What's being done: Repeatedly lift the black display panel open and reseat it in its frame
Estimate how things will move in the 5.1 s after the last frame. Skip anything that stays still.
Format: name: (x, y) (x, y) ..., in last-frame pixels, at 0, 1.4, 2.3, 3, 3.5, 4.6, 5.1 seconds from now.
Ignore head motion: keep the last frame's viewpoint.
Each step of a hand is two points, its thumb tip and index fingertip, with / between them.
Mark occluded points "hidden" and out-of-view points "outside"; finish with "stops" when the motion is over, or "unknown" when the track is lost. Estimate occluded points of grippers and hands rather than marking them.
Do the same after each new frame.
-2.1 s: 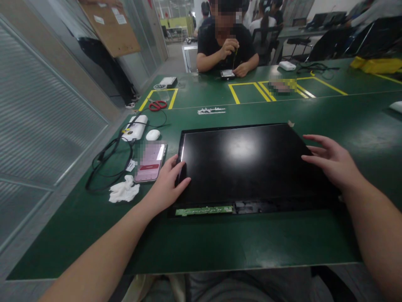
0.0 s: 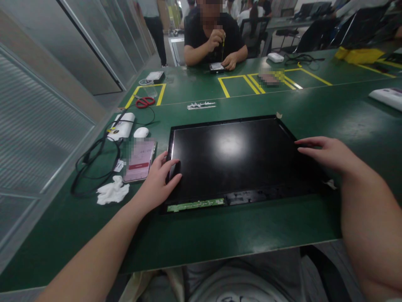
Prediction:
left hand: (179, 174)/(179, 162) (169, 171)/(173, 156) (172, 170)/(174, 156) (171, 167)/(169, 151) (174, 169)/(169, 153) (174, 169)/(169, 156) (172, 168)/(166, 155)
right hand: (296, 149)/(295, 146) (302, 151)/(294, 147) (304, 150)/(295, 146) (304, 151)/(296, 147) (304, 151)/(296, 147) (305, 152)/(296, 147) (300, 148)/(298, 140)

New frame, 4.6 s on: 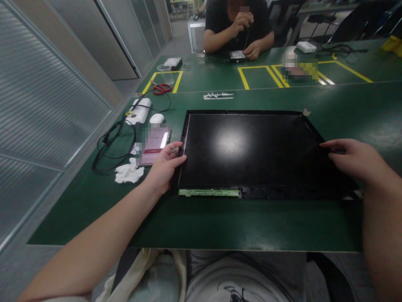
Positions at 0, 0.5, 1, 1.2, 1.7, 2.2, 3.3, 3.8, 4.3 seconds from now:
black display panel: (255, 150) (252, 150) (248, 145) (248, 141) (247, 141) stops
black display frame with green circuit strip: (260, 193) (256, 192) (253, 191) (252, 190) (251, 188) stops
left hand: (187, 158)/(182, 144) (185, 157)/(180, 143) (183, 155)/(172, 141) (183, 154)/(171, 140) (183, 154)/(170, 140) (181, 153)/(171, 142) (186, 157)/(170, 140) stops

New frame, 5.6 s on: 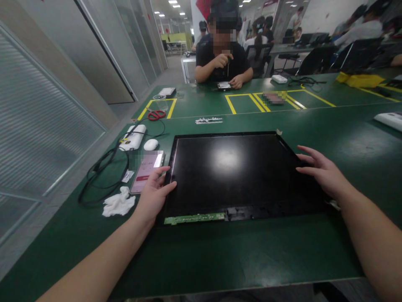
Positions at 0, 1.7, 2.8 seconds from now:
left hand: (180, 183)/(168, 170) (173, 177)/(169, 168) unknown
right hand: (293, 167)/(295, 148) (296, 163)/(289, 156) (293, 164)/(288, 161)

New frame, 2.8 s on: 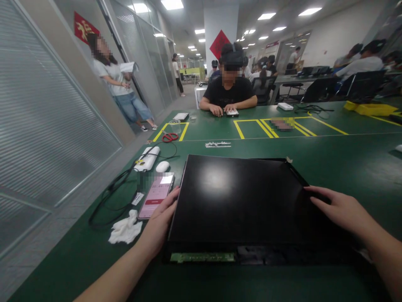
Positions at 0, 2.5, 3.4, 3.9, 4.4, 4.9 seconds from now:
black display panel: (248, 200) (368, 171) (356, 170) (355, 170) (363, 171) (320, 183)
right hand: (310, 195)/(303, 191) (399, 191)/outside (373, 194)/(383, 191) (370, 193)/(380, 190) (393, 192)/outside unknown

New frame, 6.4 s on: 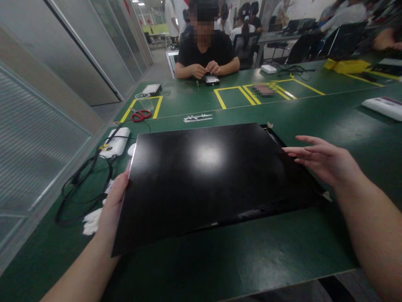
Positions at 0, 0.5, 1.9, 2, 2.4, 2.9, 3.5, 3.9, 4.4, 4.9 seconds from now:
black display panel: (210, 176) (212, 174) (223, 172) stops
right hand: (302, 151)/(298, 138) (301, 150)/(300, 142) (288, 153)/(293, 153) (289, 152)/(292, 154) (290, 155)/(289, 156) (289, 157)/(288, 158) stops

